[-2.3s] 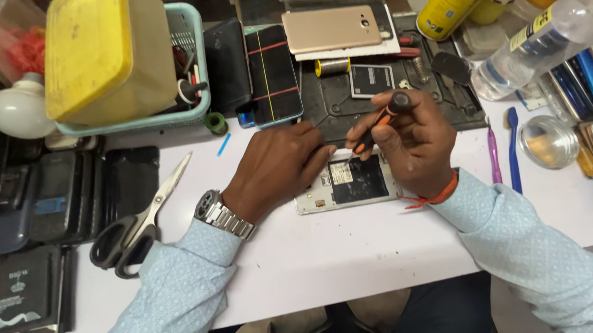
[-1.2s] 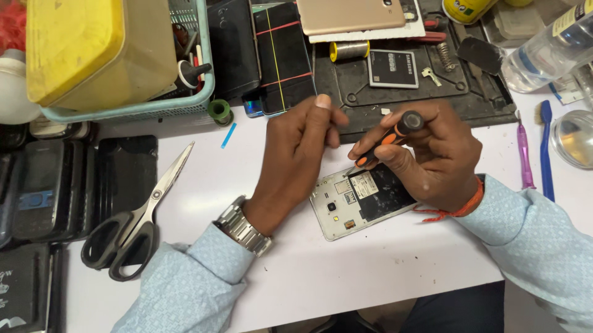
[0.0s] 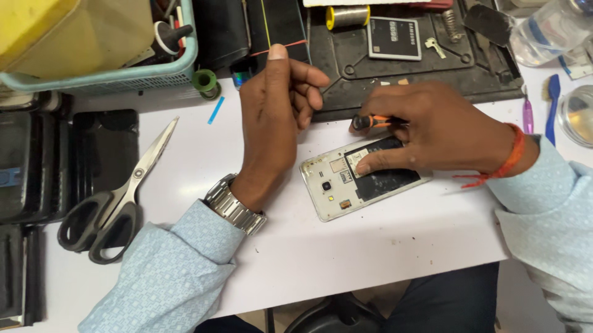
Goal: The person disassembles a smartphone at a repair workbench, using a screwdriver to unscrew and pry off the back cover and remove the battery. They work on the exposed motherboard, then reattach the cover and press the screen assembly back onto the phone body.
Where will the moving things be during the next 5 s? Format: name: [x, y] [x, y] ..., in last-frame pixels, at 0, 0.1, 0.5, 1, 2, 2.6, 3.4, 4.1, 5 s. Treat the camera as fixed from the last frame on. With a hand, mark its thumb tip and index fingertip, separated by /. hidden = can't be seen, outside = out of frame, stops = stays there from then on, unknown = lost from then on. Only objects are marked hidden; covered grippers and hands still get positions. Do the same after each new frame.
black and orange screwdriver: [376, 121] [377, 126] [377, 128] [382, 85] hidden hidden hidden [385, 66] [386, 61]
smartphone body with blue motherboard: [365, 173] [364, 172] [347, 158] [338, 112] [352, 88] stops
white phone midframe: [361, 175] [360, 174] [345, 158] [340, 109] [358, 85] [364, 87] stops
left hand: [276, 52]/[322, 87] [276, 51]/[322, 88] [249, 40]/[302, 75] [286, 47]/[290, 24] [384, 105]/[310, 12] [380, 110]/[321, 20] [376, 112]/[322, 24] [377, 111]/[325, 21] [376, 104]/[326, 6]
right hand: [365, 174]/[367, 130] [361, 167]/[367, 132] [365, 147]/[373, 132] [361, 103]/[367, 112] [380, 65]/[338, 83] [376, 82]/[341, 86] [379, 79]/[344, 87] [376, 83]/[374, 102] [372, 82]/[362, 94]

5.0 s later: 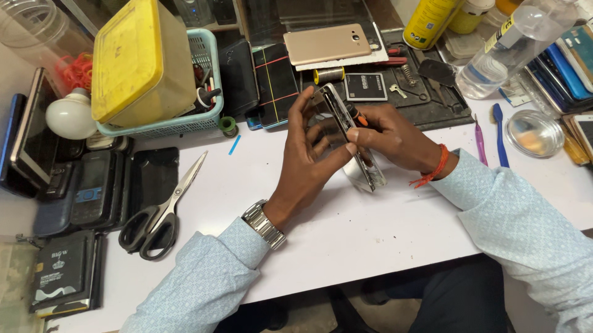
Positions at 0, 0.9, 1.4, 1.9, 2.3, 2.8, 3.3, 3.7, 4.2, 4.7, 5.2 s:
black and orange screwdriver: [359, 118] [359, 129] [359, 129] [360, 129] [361, 126] [361, 125] [362, 130] [374, 121] [389, 108] [409, 115] [400, 90]
smartphone body with blue motherboard: [347, 139] [343, 151] [341, 151] [341, 151] [342, 148] [342, 150] [339, 155] [328, 154] [318, 155] stops
white phone midframe: [355, 135] [349, 146] [347, 147] [348, 147] [351, 145] [350, 146] [354, 150] [368, 129] [379, 118] [407, 136] [398, 186]
left hand: [353, 149]/[313, 86] [336, 141]/[310, 93] [333, 143]/[309, 92] [336, 141]/[310, 90] [335, 138]/[311, 90] [331, 134]/[312, 89] [334, 143]/[314, 93] [316, 144]/[313, 90] [285, 115]/[327, 110] [280, 113]/[321, 115] [281, 113]/[323, 112]
right hand: [349, 134]/[346, 142] [348, 153]/[338, 135] [349, 156]/[335, 129] [349, 155]/[336, 128] [352, 148]/[355, 144] [346, 147]/[353, 148] [352, 150]/[355, 149] [376, 120]/[361, 139] [387, 90]/[352, 117] [399, 101]/[379, 136] [360, 95]/[371, 102]

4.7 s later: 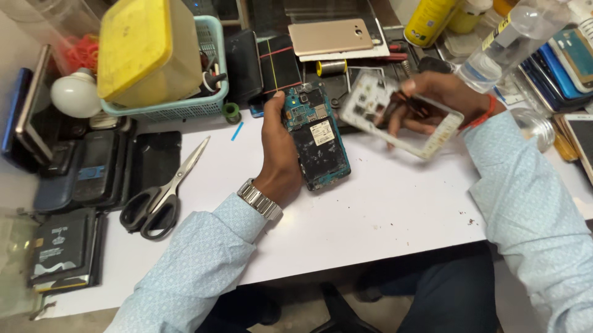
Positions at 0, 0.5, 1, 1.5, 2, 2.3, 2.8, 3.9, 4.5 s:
black and orange screwdriver: [404, 100] [395, 75] [378, 107] [383, 102] [368, 100] [363, 110] [390, 84] [363, 108] hidden
smartphone body with blue motherboard: [315, 136] [317, 138] [325, 144] [329, 149] [328, 152] [328, 151] [326, 151] [336, 190] [336, 190]
white phone midframe: [401, 114] [391, 162] [391, 162] [391, 162] [391, 162] [390, 167] [412, 142] [433, 144] [433, 144]
left hand: [280, 95]/[320, 99] [281, 94]/[321, 96] [287, 98]/[318, 106] [299, 103]/[338, 111] [300, 103]/[331, 116] [298, 100]/[329, 112] [298, 103]/[337, 115] [314, 115]/[297, 149] [310, 117]/[292, 143]
right hand: [394, 85]/[374, 121] [358, 79]/[368, 87] [344, 107]/[338, 97] [351, 97]/[348, 95] [353, 117]/[358, 110] [343, 126]/[351, 118] [355, 85]/[365, 99] [340, 115]/[344, 116] [346, 110]/[356, 126]

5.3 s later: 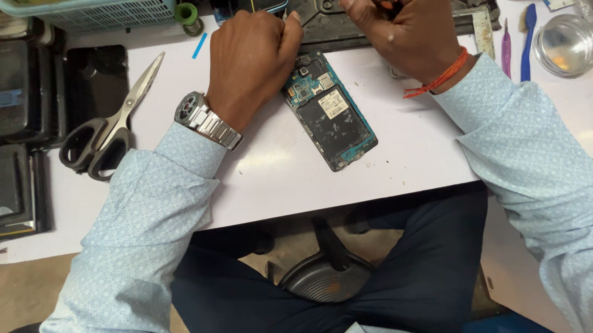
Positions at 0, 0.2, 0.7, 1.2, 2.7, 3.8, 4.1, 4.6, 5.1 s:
black and orange screwdriver: hidden [386, 1] outside outside [516, 306] [477, 303] [423, 250] outside outside
left hand: [297, 14]/[275, 59] [297, 14]/[274, 59] outside/[270, 46] outside/[258, 35] outside/[246, 5] outside/[259, 13] outside/[253, 17] outside/[256, 17] outside/[262, 21]

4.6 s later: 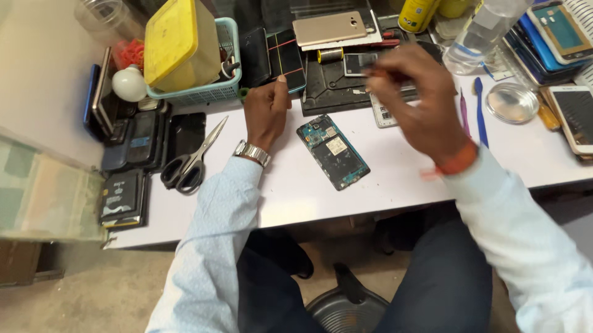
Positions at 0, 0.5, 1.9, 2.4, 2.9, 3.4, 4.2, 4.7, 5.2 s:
black and orange screwdriver: [380, 71] [340, 75] [340, 134] [337, 128] [336, 128] [337, 120] [343, 80] [340, 92] [333, 101]
left hand: [284, 66]/[290, 101] [295, 73]/[294, 102] [309, 147]/[310, 119] [310, 145]/[300, 123] [309, 145]/[301, 126] [310, 145]/[300, 126] [310, 108]/[295, 116] [312, 110]/[295, 119] [307, 98]/[294, 115]
right hand: [372, 81]/[372, 75] [324, 84]/[330, 70] [325, 128]/[315, 119] [326, 125]/[318, 118] [329, 133]/[317, 122] [328, 123]/[316, 113] [331, 100]/[338, 89] [330, 103]/[335, 65] [326, 115]/[325, 74]

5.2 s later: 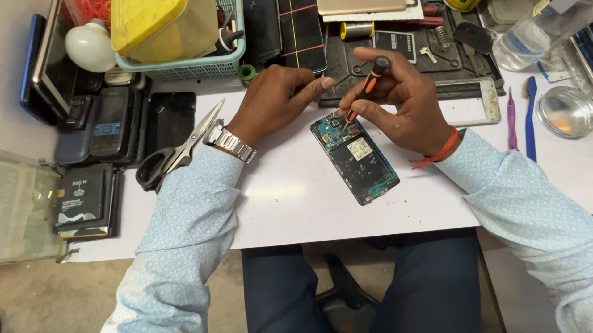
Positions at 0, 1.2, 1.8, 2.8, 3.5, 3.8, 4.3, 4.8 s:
black and orange screwdriver: [365, 91] [431, 329] [423, 321] [384, 78] [391, 79] [392, 82] [389, 88] [391, 87]
left hand: [330, 82]/[309, 101] [332, 85]/[304, 102] [328, 89]/[309, 100] [335, 84]/[321, 110] [337, 108]/[322, 114] [338, 115]/[319, 119] stops
right hand: [355, 107]/[359, 53] [419, 316]/[419, 310] [414, 308]/[419, 309] [353, 83]/[359, 83] [363, 89]/[372, 98] [365, 90]/[377, 103] [364, 94]/[374, 105] [363, 94]/[375, 110]

